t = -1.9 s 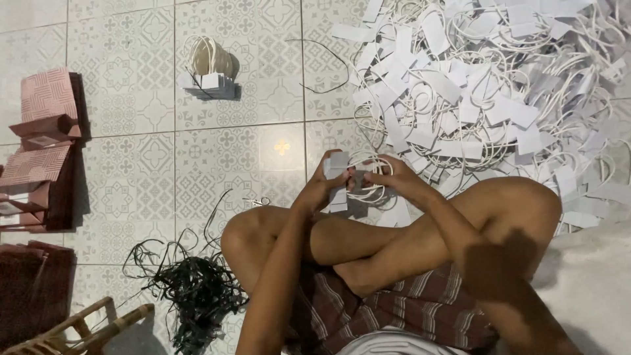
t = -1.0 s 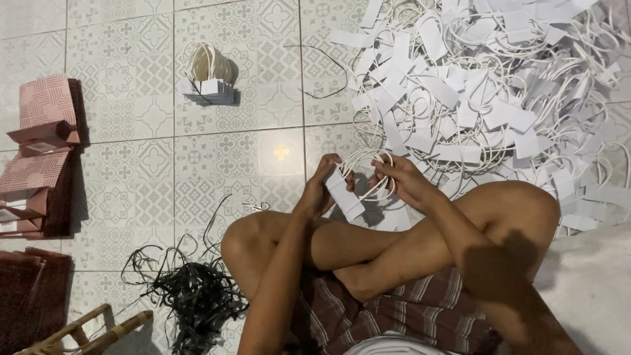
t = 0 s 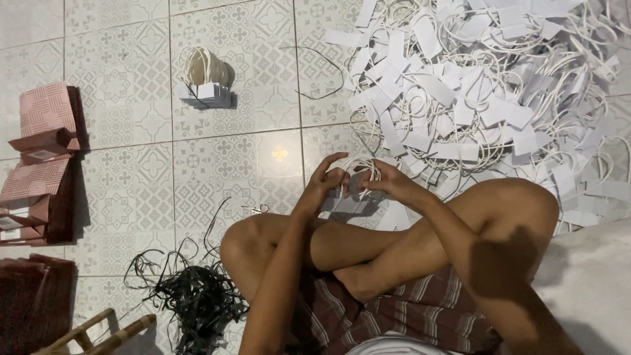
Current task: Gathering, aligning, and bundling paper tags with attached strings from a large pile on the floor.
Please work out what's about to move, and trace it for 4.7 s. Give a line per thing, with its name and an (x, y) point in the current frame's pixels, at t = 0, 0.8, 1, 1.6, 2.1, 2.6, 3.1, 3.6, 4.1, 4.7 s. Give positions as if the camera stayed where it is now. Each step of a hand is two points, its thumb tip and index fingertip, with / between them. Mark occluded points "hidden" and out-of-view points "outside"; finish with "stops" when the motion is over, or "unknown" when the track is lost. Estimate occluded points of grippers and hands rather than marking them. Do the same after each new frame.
stack of white paper tags with string loops: (357, 183) (356, 197) (357, 198) (355, 206) (360, 197) (360, 194) (352, 198) (355, 198) (361, 192) (343, 177)
left hand: (342, 171)/(347, 155) (349, 169)/(351, 180) (350, 168)/(351, 185) (349, 175)/(348, 188) (350, 173)/(341, 190) (348, 174)/(342, 191) (334, 162)/(339, 180) (343, 168)/(344, 167) (342, 164)/(332, 153) (334, 158)/(319, 142)
right hand: (364, 184)/(359, 171) (375, 188)/(358, 175) (364, 182)/(358, 181) (357, 185)/(360, 195) (369, 170)/(375, 183) (369, 168)/(363, 162) (365, 179)/(364, 171) (367, 180)/(359, 164) (377, 170)/(374, 157) (363, 170)/(369, 160)

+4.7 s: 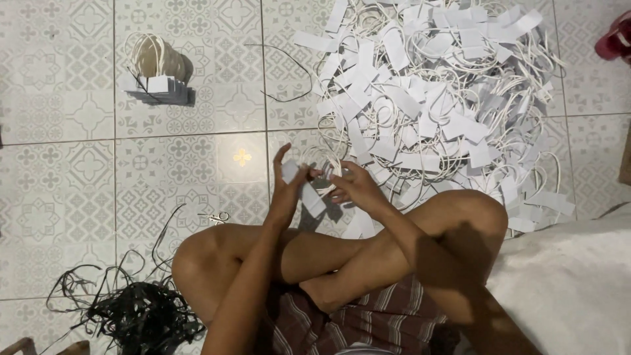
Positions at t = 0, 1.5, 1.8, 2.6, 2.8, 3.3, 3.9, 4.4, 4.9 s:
stack of white paper tags with string loops: (312, 183) (311, 181) (320, 183) (311, 184) (311, 186) (313, 190) (330, 203) (343, 207) (336, 209)
left hand: (303, 164)/(287, 147) (299, 161)/(295, 157) (320, 174)/(313, 166) (309, 168)/(304, 162) (307, 167)/(305, 160) (313, 173)/(312, 165) (293, 164)/(325, 168) (337, 201)/(337, 200) (319, 172)/(321, 192)
right hand: (332, 176)/(337, 166) (327, 195)/(324, 186) (331, 182)/(341, 164) (340, 167)/(337, 159) (341, 169)/(337, 168) (342, 165)/(339, 167) (347, 169)/(340, 158) (333, 189)/(332, 172) (340, 177)/(337, 182)

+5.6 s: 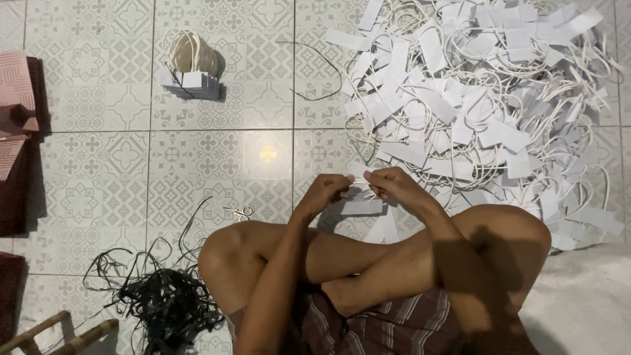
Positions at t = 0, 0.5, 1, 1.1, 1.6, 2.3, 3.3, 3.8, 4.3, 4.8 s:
stack of white paper tags with string loops: (361, 196) (362, 193) (359, 194) (360, 193) (361, 196) (358, 204) (357, 201) (355, 201) (367, 179) (345, 171)
left hand: (351, 180)/(343, 196) (349, 174)/(342, 191) (352, 182)/(338, 196) (350, 179)/(338, 195) (349, 180)/(339, 195) (353, 184)/(339, 200) (355, 184)/(340, 197) (351, 179)/(338, 197) (339, 153)/(324, 142) (349, 170)/(346, 165)
right hand: (365, 174)/(376, 194) (367, 169)/(377, 191) (367, 181)/(383, 196) (366, 178)/(383, 194) (367, 178)/(384, 195) (362, 185)/(376, 197) (361, 184)/(370, 189) (361, 182)/(372, 197) (393, 145)/(394, 166) (372, 164)/(374, 171)

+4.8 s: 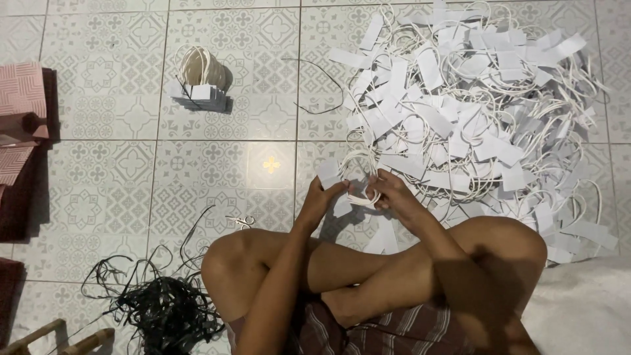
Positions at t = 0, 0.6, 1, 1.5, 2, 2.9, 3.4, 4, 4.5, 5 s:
stack of white paper tags with string loops: (344, 184) (348, 198) (347, 198) (325, 179) (332, 179) (342, 191) (348, 197) stops
white paper tag with string loop: hidden hidden hidden hidden (411, 116) (337, 182) hidden hidden hidden hidden
left hand: (348, 183)/(345, 179) (351, 179)/(347, 202) (350, 179)/(345, 201) (307, 158)/(319, 176) (316, 160)/(330, 174) (348, 169)/(349, 189) (347, 178)/(354, 191) (336, 168)/(348, 164) (323, 166)/(346, 174) (345, 173)/(349, 179)
right hand: (370, 178)/(372, 185) (374, 183)/(371, 189) (374, 184)/(375, 185) (422, 163)/(419, 150) (442, 132)/(435, 132) (369, 169)/(370, 165) (368, 182)/(366, 183) (368, 174)/(365, 175) (366, 177)/(368, 180) (370, 181)/(371, 176)

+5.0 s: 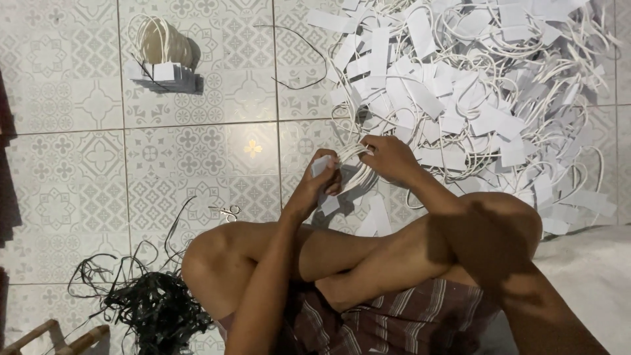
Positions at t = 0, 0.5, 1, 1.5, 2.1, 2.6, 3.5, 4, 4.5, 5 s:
stack of white paper tags with string loops: (338, 178) (337, 180) (317, 166) (319, 167) (324, 170) (325, 168) (335, 179) (330, 174) (318, 178) (333, 181)
white paper tag with string loop: hidden hidden hidden (400, 123) (364, 157) (328, 164) hidden hidden hidden hidden
left hand: (332, 156)/(338, 161) (334, 154)/(340, 161) (279, 137)/(299, 139) (289, 140)/(302, 143) (315, 144)/(318, 142) (281, 148)/(306, 138) (319, 148)/(330, 149) (282, 150)/(317, 140) (298, 140)/(307, 143) (347, 164)/(327, 142)
right hand: (363, 160)/(364, 153) (364, 156)/(371, 166) (409, 119)/(413, 102) (439, 91)/(432, 85) (394, 111)/(389, 104) (375, 134)/(373, 129) (360, 159)/(356, 160) (367, 131)/(363, 154) (336, 214)/(323, 162) (339, 228)/(330, 150)

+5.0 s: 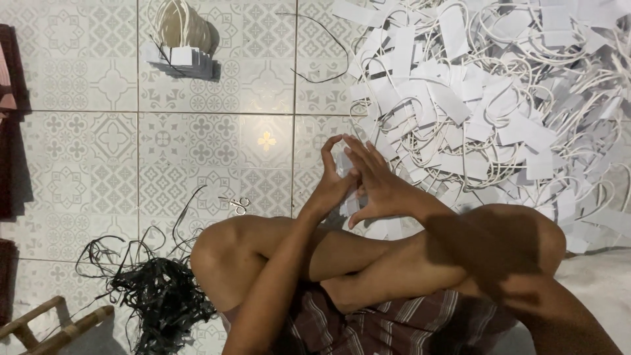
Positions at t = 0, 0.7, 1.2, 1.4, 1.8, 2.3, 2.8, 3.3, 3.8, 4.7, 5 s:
stack of white paper tags with string loops: (345, 178) (349, 180) (350, 181) (351, 181) (350, 183) (306, 155) (316, 155) (326, 158) (330, 160) (350, 179) (350, 175)
white paper tag with string loop: hidden hidden hidden hidden hidden hidden hidden (419, 139) (377, 148) (347, 175) hidden
left hand: (361, 163)/(341, 138) (365, 184)/(336, 133) (367, 190)/(333, 130) (368, 191)/(338, 131) (366, 191)/(349, 132) (272, 138)/(286, 134) (290, 132)/(302, 133) (296, 133)/(309, 132) (288, 140)/(319, 131) (357, 167)/(358, 153) (352, 159)/(356, 149)
right hand: (347, 227)/(344, 147) (345, 222)/(341, 159) (344, 226)/(343, 164) (346, 220)/(341, 169) (343, 223)/(339, 166) (412, 124)/(415, 107) (413, 123)/(420, 119) (459, 102)/(455, 93) (405, 120)/(407, 110) (384, 163)/(363, 152) (378, 159)/(365, 157)

